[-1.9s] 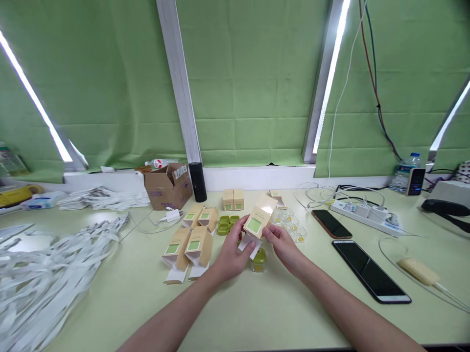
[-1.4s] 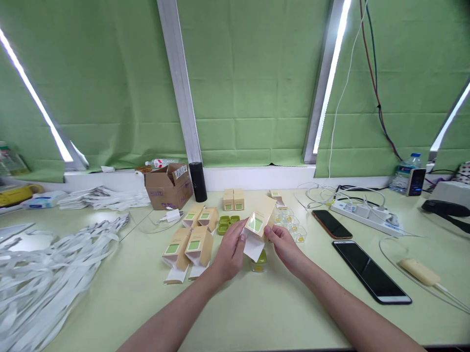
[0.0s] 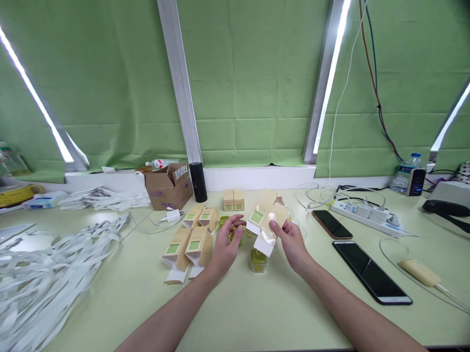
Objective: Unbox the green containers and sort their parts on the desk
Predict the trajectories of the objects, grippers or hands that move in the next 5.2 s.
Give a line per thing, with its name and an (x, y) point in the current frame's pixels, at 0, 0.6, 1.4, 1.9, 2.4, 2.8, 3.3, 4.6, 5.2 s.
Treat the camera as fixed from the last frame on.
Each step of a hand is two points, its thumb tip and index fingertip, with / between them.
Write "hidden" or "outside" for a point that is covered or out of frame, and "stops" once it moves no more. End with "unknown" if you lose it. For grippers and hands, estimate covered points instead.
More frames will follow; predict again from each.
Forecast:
tan carton with green label: (267, 219) (258, 231) (257, 235) (256, 224) (242, 212) (246, 211) (264, 195) stops
left hand: (243, 225)/(243, 218) (247, 232)/(241, 216) (245, 231)/(245, 226) (251, 235)/(251, 233) (241, 223)/(240, 221) (241, 221)/(241, 223) (242, 223)/(241, 226) (243, 234)/(247, 229) (259, 266)/(260, 248)
right hand: (271, 220)/(266, 221) (268, 235)/(261, 229) (271, 235)/(263, 226) (266, 229)/(277, 243) (265, 231)/(264, 226) (263, 222)/(263, 222) (269, 193)/(271, 195) (270, 203)/(264, 200) (267, 229)/(264, 227)

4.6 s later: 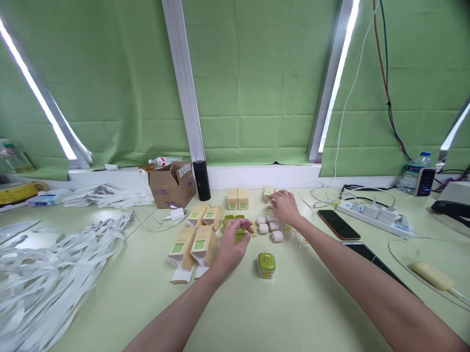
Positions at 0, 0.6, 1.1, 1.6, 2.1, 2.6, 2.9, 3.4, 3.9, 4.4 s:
green container lid: (267, 261) (266, 254) (256, 228) (267, 223) (260, 226) (259, 230) (262, 235) (262, 237) (255, 229) (240, 219)
clear container base: (267, 273) (267, 266) (261, 234) (266, 231) (266, 231) (267, 230) (269, 233) (270, 235) (269, 231) (276, 221)
yellow ring-topped pin: hidden (264, 247) (250, 226) (261, 214) (252, 224) (250, 231) (249, 231) (248, 230) (246, 230) (231, 218)
left hand: (249, 234)/(252, 228) (266, 266)/(266, 248) (258, 231)/(255, 230) (246, 222)/(251, 230) (251, 226)/(248, 224) (251, 231)/(251, 233) (253, 238)/(259, 242) (252, 240)/(260, 245) (243, 230)/(245, 232) (233, 216)/(229, 221)
right hand: (275, 202)/(268, 199) (273, 228)/(269, 227) (259, 245)/(261, 226) (274, 226)/(264, 231) (264, 238)/(263, 221) (263, 239)/(264, 217) (267, 241)/(264, 224) (269, 243)/(264, 226) (270, 237)/(268, 220) (278, 230)/(276, 222)

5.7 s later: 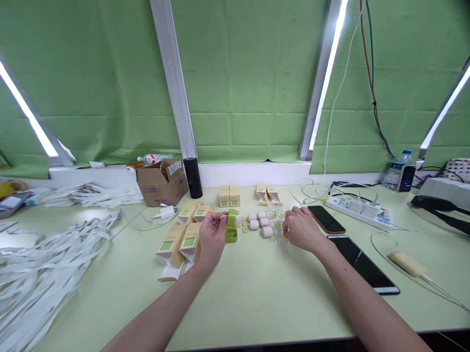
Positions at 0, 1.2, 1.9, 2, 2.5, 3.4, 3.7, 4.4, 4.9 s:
green container lid: (232, 218) (243, 233) (254, 229) (253, 230) (255, 230) (253, 229) (254, 229) (247, 226) (247, 228)
small white roll: (238, 221) (249, 234) (253, 229) (255, 231) (250, 229) (249, 232) (249, 232) (252, 227) (253, 229)
left hand: (229, 215)/(223, 220) (243, 233)/(240, 235) (245, 231)/(246, 218) (247, 234)/(249, 218) (247, 234)/(251, 224) (249, 237)/(253, 224) (250, 238)/(254, 225) (248, 231)/(249, 221) (249, 233)/(251, 223)
right hand: (291, 230)/(287, 235) (251, 244)/(245, 226) (251, 240)/(255, 224) (251, 240)/(255, 225) (252, 238)/(251, 222) (254, 232)/(248, 221) (253, 232)/(247, 222) (258, 233)/(249, 220) (254, 236)/(248, 222)

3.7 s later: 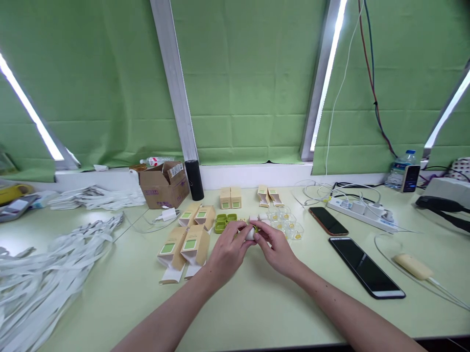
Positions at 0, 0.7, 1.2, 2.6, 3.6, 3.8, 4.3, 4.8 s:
green container lid: (255, 231) (248, 228) (248, 230) (248, 229) (242, 221) (240, 219) stops
small white roll: (250, 234) (252, 229) (254, 231) (256, 229) (266, 217) (268, 216) (265, 224) (258, 230)
left hand: (251, 240)/(255, 227) (249, 233)/(250, 222) (250, 235)/(252, 225) (250, 236)/(252, 223) (241, 227)/(237, 215) (239, 224)/(234, 214) stops
right hand: (254, 234)/(248, 224) (259, 235)/(250, 222) (255, 238)/(249, 224) (258, 235)/(250, 222) (272, 215)/(265, 213) (272, 216)/(267, 210) (260, 231)/(263, 214) (264, 236)/(253, 226)

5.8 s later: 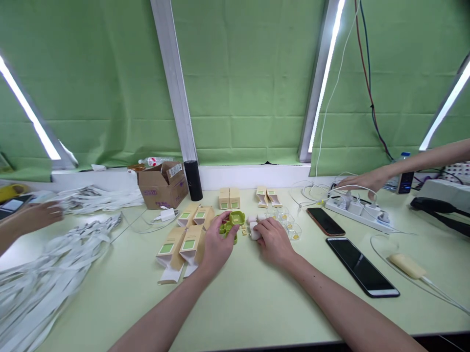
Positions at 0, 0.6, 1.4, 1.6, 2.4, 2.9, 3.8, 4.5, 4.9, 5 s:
green container lid: (237, 218) (237, 217) (240, 220) (240, 223) (250, 234) stops
left hand: (236, 223)/(231, 214) (236, 223)/(231, 213) (236, 221)/(237, 220) (234, 220)/(240, 231) (244, 226)/(247, 257) (247, 236)/(247, 230) (246, 237)/(245, 238) (246, 237)/(244, 216) (249, 241)/(249, 224) (248, 241)/(247, 224)
right hand: (263, 240)/(254, 232) (263, 240)/(255, 232) (256, 243)/(247, 225) (253, 245)/(247, 224) (254, 243)/(249, 223) (254, 241)/(253, 222) (254, 242)/(251, 226) (257, 240)/(252, 223) stops

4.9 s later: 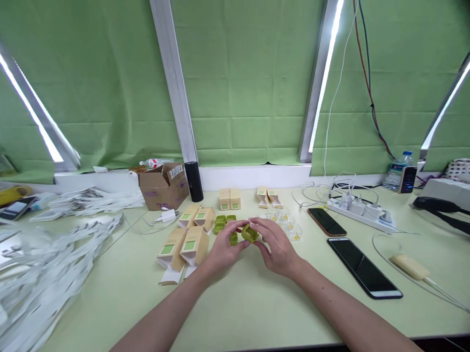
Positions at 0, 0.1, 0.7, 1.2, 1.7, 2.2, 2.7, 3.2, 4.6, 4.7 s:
green container lid: (250, 234) (250, 234) (248, 235) (250, 239) (251, 239) (252, 238) (251, 237) (245, 232) (217, 213) (217, 213)
yellow ring-topped pin: hidden hidden hidden hidden hidden (251, 237) (251, 237) (251, 234) (241, 230) (240, 230)
left hand: (250, 241)/(249, 224) (249, 242)/(248, 225) (246, 241)/(246, 230) (244, 244)/(251, 235) (245, 243)/(252, 235) (247, 242)/(250, 234) (247, 241)/(250, 233) (243, 237)/(243, 226) (214, 212)/(218, 216) (214, 213)/(217, 216)
right hand: (260, 240)/(251, 226) (261, 239)/(252, 225) (257, 238)/(249, 235) (259, 236)/(252, 240) (258, 236)/(253, 242) (259, 238)/(254, 244) (259, 238)/(254, 246) (259, 240)/(253, 246) (248, 232)/(244, 236) (246, 233)/(243, 236)

